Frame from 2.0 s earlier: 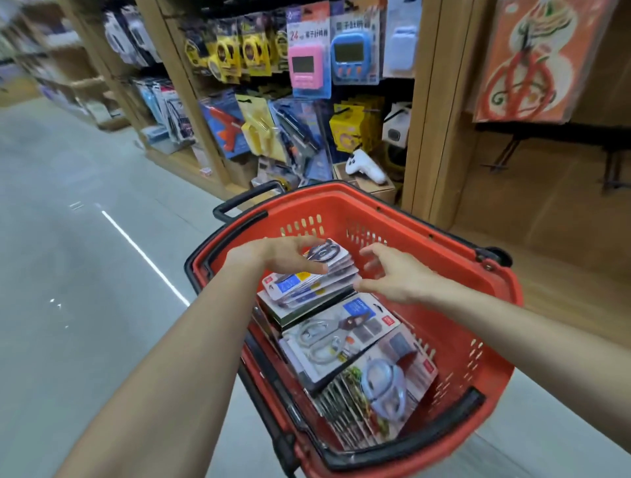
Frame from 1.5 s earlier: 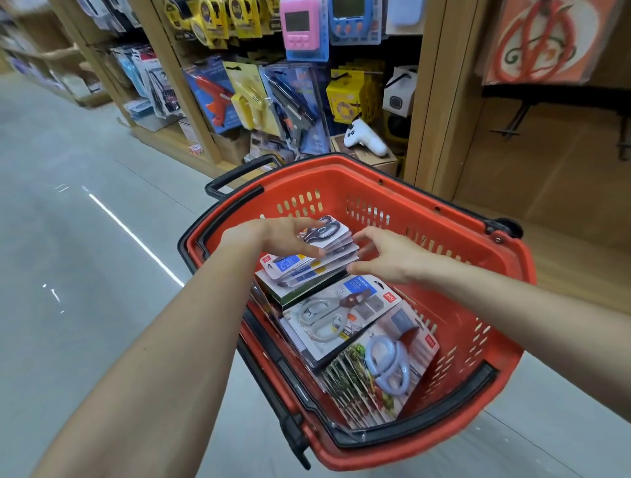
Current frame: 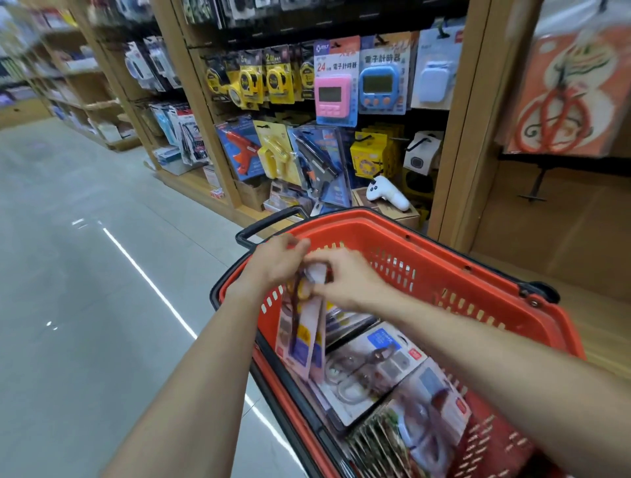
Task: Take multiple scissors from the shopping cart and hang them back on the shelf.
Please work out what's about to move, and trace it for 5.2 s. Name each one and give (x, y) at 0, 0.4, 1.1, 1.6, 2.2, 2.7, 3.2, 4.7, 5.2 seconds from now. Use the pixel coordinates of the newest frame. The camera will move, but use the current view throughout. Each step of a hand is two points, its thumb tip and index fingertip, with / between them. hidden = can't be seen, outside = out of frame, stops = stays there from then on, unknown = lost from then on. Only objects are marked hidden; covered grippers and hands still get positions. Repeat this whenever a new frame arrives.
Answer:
yellow-handled scissors pack: (299, 317) (404, 242) (443, 206) (485, 199) (565, 167) outside outside outside outside
yellow-handled scissors pack: (319, 340) (345, 292) (398, 195) (399, 200) (516, 145) outside outside outside hidden
left hand: (312, 237)/(306, 246) (400, 236)/(408, 234) (397, 194)/(408, 197) (386, 193)/(395, 198) (521, 151)/(545, 141) outside outside outside outside
right hand: (311, 288)/(298, 271) (449, 202)/(444, 167) (454, 197)/(454, 183) (499, 171)/(485, 168) (594, 140)/(596, 120) outside outside outside outside

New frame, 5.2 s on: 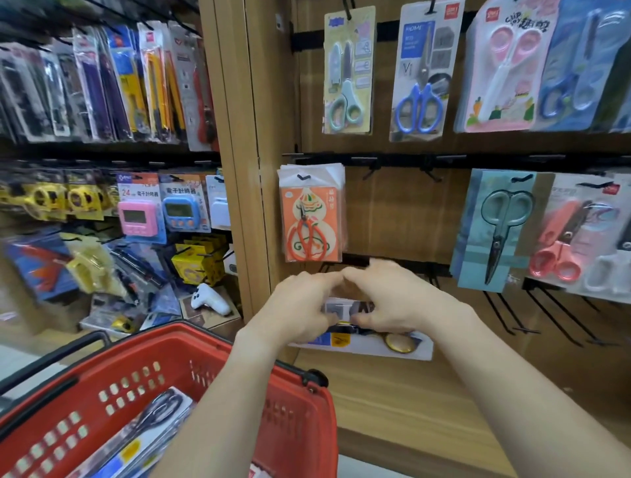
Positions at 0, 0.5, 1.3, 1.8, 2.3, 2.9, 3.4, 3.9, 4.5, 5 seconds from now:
yellow-handled scissors pack: (365, 338) (363, 247) (422, 253) (435, 248) (431, 232) (442, 179) hidden hidden hidden hidden
yellow-handled scissors pack: hidden hidden (352, 244) (362, 248) (380, 242) (408, 260) (430, 246) (429, 232) (420, 224) (420, 224)
left hand: (338, 313)/(348, 285) (354, 259)/(308, 214) (345, 258)/(346, 241) (355, 262)/(360, 258) (375, 260)/(379, 254) (400, 277)/(404, 277) (419, 276)/(407, 248) (398, 280)/(389, 252) (272, 338)/(273, 322) (145, 434)/(144, 381)
right hand: (351, 315)/(342, 285) (369, 240)/(366, 239) (433, 242)/(437, 236) (445, 237)/(451, 230) (436, 218)/(438, 224) (417, 238)/(437, 232) (439, 221)/(455, 194) (434, 215)/(447, 187) (279, 332)/(284, 302) (198, 437)/(209, 390)

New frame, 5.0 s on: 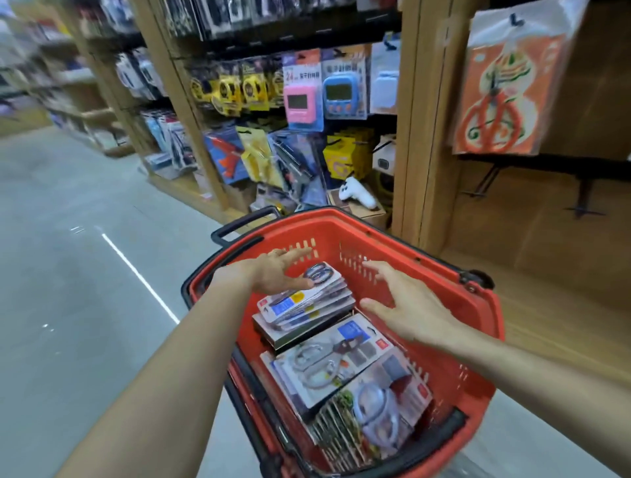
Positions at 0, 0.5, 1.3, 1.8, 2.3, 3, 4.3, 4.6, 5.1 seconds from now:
black-handled scissors blister pack: (299, 293) (299, 293) (299, 293) (299, 293) (301, 288) (392, 157) (377, 252) (414, 177) (471, 136)
left hand: (315, 284)/(311, 247) (325, 289)/(323, 253) (303, 293)/(299, 259) (277, 298)/(291, 281) (290, 270)/(290, 262) (375, 169)/(373, 156) (372, 260)/(386, 218) (397, 150)/(342, 106) (463, 170)/(451, 147)
right hand: (358, 297)/(366, 265) (347, 310)/(351, 274) (310, 289)/(321, 296) (298, 272)/(323, 300) (294, 273)/(331, 287) (386, 140)/(399, 132) (389, 281)/(398, 226) (393, 199)/(404, 175) (445, 135)/(487, 125)

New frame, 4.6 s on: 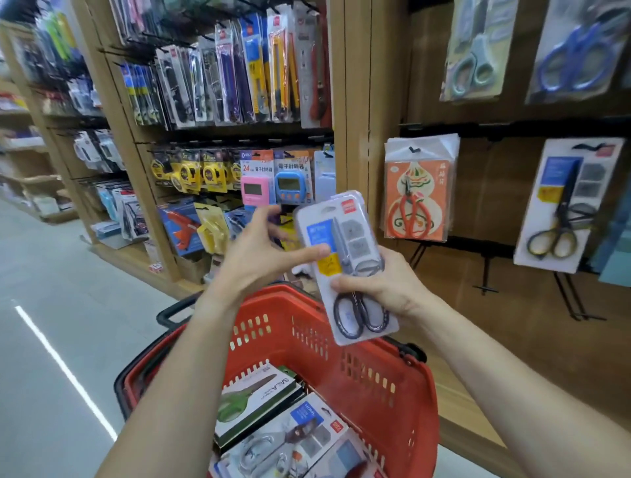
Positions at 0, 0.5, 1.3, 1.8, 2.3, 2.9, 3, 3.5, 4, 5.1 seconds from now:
black-handled scissors blister pack: (347, 268) (386, 238) (431, 223) (441, 231) (484, 216) (487, 202) (486, 198) (493, 176) (493, 176) hidden
black-handled scissors blister pack: hidden hidden (381, 222) (389, 220) (390, 231) (406, 226) (408, 225) (421, 233) (434, 237) (483, 199)
black-handled scissors blister pack: hidden hidden hidden hidden hidden hidden hidden hidden (387, 216) (394, 229)
left hand: (330, 249)/(287, 208) (382, 265)/(375, 242) (407, 234)/(407, 228) (394, 227)/(407, 231) (380, 232)/(387, 234) (393, 227)/(398, 227) (395, 225)/(401, 225) (410, 231)/(415, 231) (406, 224)/(412, 228) (385, 224)/(395, 230)
right hand: (331, 286)/(340, 263) (368, 235)/(401, 224) (440, 212)/(450, 211) (457, 225)/(443, 221) (496, 204)/(504, 199) (494, 188)/(513, 186) (493, 183)/(505, 192) (484, 195)/(487, 210) (445, 231)/(450, 232) (492, 185)/(499, 181)

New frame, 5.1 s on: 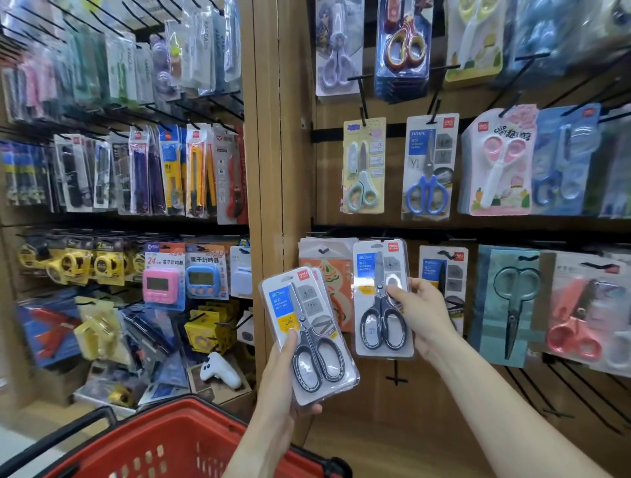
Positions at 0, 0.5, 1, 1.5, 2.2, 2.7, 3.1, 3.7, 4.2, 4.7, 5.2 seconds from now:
black-handled scissors blister pack: (383, 298) (387, 305) (381, 294) (383, 280) hidden hidden hidden hidden hidden hidden hidden
black-handled scissors blister pack: (309, 334) (307, 331) (317, 332) (335, 334) (381, 308) (382, 294) (384, 277) (384, 277) hidden hidden hidden
black-handled scissors blister pack: hidden hidden hidden (294, 318) (310, 327) (323, 327) (332, 329) (343, 318) (382, 305) (386, 296) (386, 278)
black-handled scissors blister pack: hidden hidden hidden hidden hidden hidden hidden (303, 317) (324, 329) (324, 326) (340, 323)
left hand: (301, 329)/(311, 330) (296, 327)/(310, 329) (304, 327)/(318, 329) (311, 328)/(325, 331) (295, 327)/(307, 328) (308, 326)/(316, 330) (321, 326)/(329, 331) (313, 328)/(335, 334) (305, 336)/(321, 337) (309, 341)/(320, 335) (323, 335)/(334, 327)
right hand: (388, 285)/(392, 281) (395, 294)/(393, 291) (386, 289)/(401, 294) (341, 322)/(350, 323) (389, 295)/(399, 294) (386, 286)/(400, 292) (339, 315)/(357, 312) (357, 316)/(369, 310) (395, 298)/(410, 294) (395, 296)/(407, 297) (351, 329)/(360, 307)

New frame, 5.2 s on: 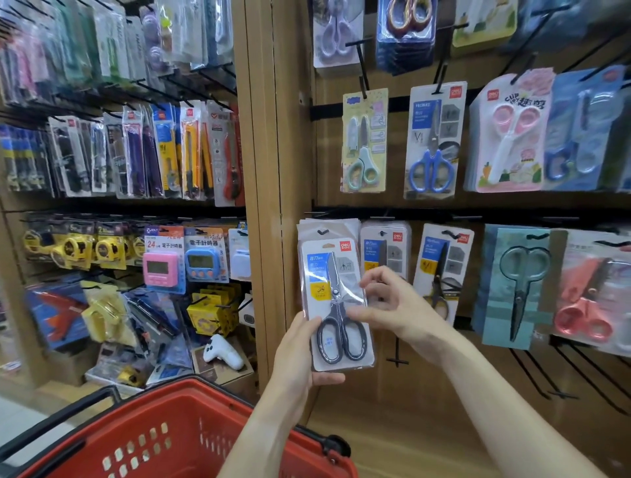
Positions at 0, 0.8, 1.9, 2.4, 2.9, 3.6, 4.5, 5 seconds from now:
black-handled scissors blister pack: (336, 304) (386, 288) (378, 268) stops
green SALA scissors box: hidden hidden outside outside outside outside (345, 345) (387, 406)
black SALA scissors box: hidden hidden hidden hidden hidden hidden (289, 348) (277, 340)
left hand: (320, 316)/(332, 309) (354, 325)/(348, 305) (260, 376)/(259, 356) outside outside (126, 477)/(115, 473) (301, 309)/(299, 296) (265, 318)/(264, 306)
right hand: (348, 310)/(359, 288) (381, 312)/(396, 271) (298, 374)/(295, 345) outside outside outside (347, 323)/(355, 296) (384, 397)/(380, 376)

